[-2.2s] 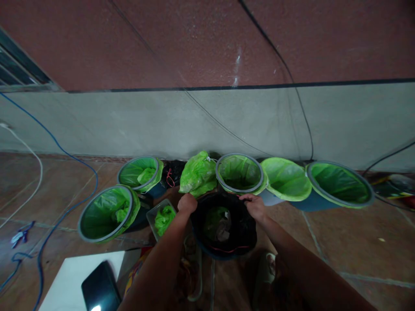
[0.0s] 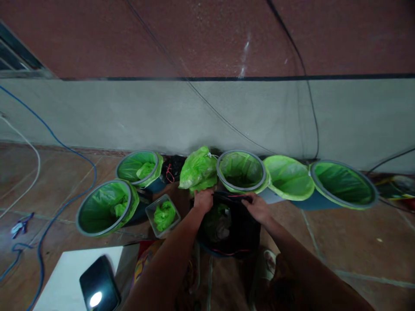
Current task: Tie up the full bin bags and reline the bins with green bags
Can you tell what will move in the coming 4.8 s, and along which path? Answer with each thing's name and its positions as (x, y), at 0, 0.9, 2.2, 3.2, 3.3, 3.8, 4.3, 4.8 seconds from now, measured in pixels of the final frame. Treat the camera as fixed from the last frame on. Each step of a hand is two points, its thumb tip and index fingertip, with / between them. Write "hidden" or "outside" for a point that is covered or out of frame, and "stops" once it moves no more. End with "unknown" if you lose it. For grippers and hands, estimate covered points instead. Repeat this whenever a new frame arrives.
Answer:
black bin bag with red drawstring: (229, 225) (227, 224) (237, 229) (229, 230) (227, 230) (228, 226) (227, 227) (227, 230)
left hand: (211, 197)/(214, 196) (222, 265)/(226, 250) (218, 218)/(221, 218) (225, 202)/(230, 194) (223, 207)/(228, 199) (219, 206)/(223, 212) (215, 196)/(217, 199) (226, 202)/(229, 205)
right hand: (243, 200)/(242, 195) (241, 198)/(236, 198) (248, 188)/(246, 190) unknown

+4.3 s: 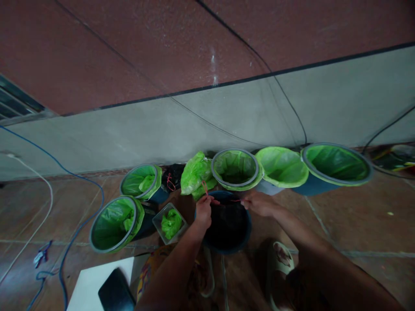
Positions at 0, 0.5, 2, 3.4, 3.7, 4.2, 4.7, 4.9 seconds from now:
left hand: (212, 196)/(214, 199) (223, 200)/(226, 203) (227, 210)/(232, 208) (218, 204)/(214, 209) (219, 196)/(217, 203) (225, 208)/(226, 208) (223, 202)/(224, 205) (220, 203)/(221, 204)

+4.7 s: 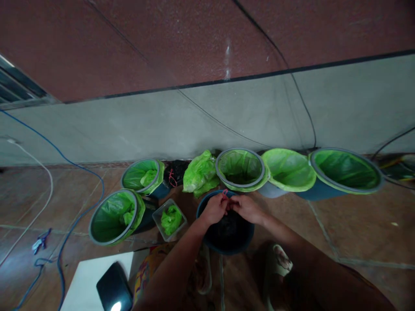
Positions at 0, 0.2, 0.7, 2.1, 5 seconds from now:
black bin bag with red drawstring: (228, 226) (228, 227) (227, 226) (227, 223) (183, 172)
left hand: (227, 203)/(228, 205) (224, 203)/(225, 204) (223, 203)/(231, 201) (215, 221)/(217, 208) (169, 223)/(166, 220)
right hand: (232, 207)/(229, 210) (229, 207)/(229, 212) (234, 204)/(230, 208) (239, 212)/(232, 209) (191, 178)/(189, 172)

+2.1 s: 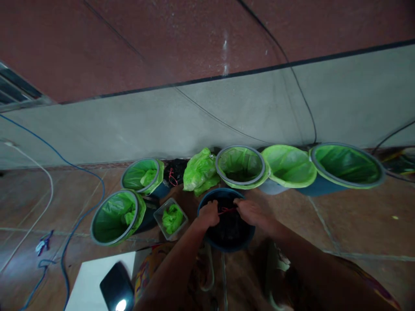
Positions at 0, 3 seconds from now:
black bin bag with red drawstring: (228, 221) (183, 170)
left hand: (216, 219)/(218, 206) (170, 222)/(167, 219)
right hand: (240, 210)/(233, 207) (191, 176)/(189, 170)

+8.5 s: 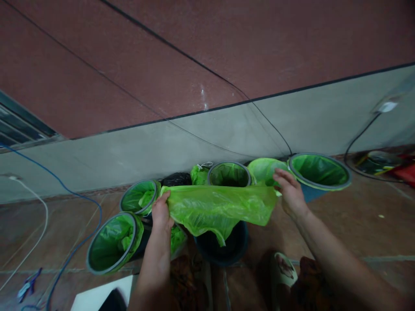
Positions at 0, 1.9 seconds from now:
empty green bin bag: (219, 209) (258, 211)
left hand: (172, 191)/(170, 194) (232, 210)/(237, 219)

